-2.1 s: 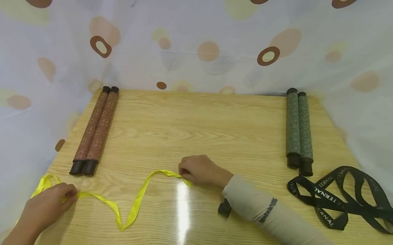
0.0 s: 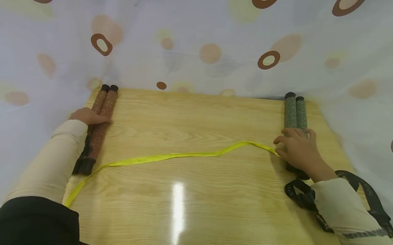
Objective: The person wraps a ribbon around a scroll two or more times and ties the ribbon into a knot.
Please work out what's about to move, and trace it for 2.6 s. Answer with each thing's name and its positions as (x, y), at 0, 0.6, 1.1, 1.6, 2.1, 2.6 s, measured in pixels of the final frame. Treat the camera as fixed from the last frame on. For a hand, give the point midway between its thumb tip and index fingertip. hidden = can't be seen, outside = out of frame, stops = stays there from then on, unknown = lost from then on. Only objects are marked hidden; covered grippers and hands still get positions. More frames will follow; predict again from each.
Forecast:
yellow ribbon: (150, 159) (151, 158) (176, 154) (180, 153) (178, 153) (177, 152)
red-brown patterned scroll: (98, 127) (106, 119) (156, 156) (164, 162) stops
left hand: (110, 120) (120, 113) (161, 134) unknown
right hand: (276, 147) (275, 148) (261, 147) (259, 146) (264, 147) (270, 115)

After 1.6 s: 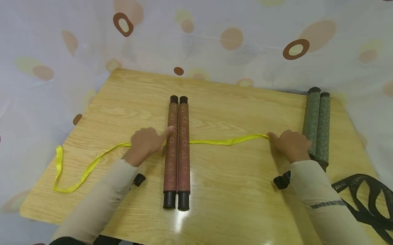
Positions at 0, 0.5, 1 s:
right hand: (277, 141) (282, 142) (292, 110)

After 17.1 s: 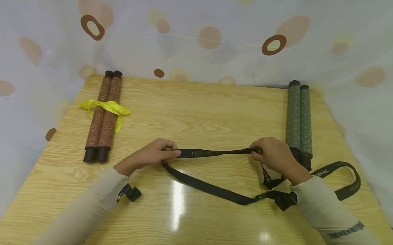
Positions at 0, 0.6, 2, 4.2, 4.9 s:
black ribbon with white lettering: (203, 184) (152, 161) (163, 176) (160, 170) (162, 167)
green patterned scroll: (299, 123) (299, 123) hidden (201, 172) (201, 172)
left hand: (184, 154) (109, 163) (90, 176) (85, 166) (78, 140)
right hand: (253, 152) (266, 154) unknown

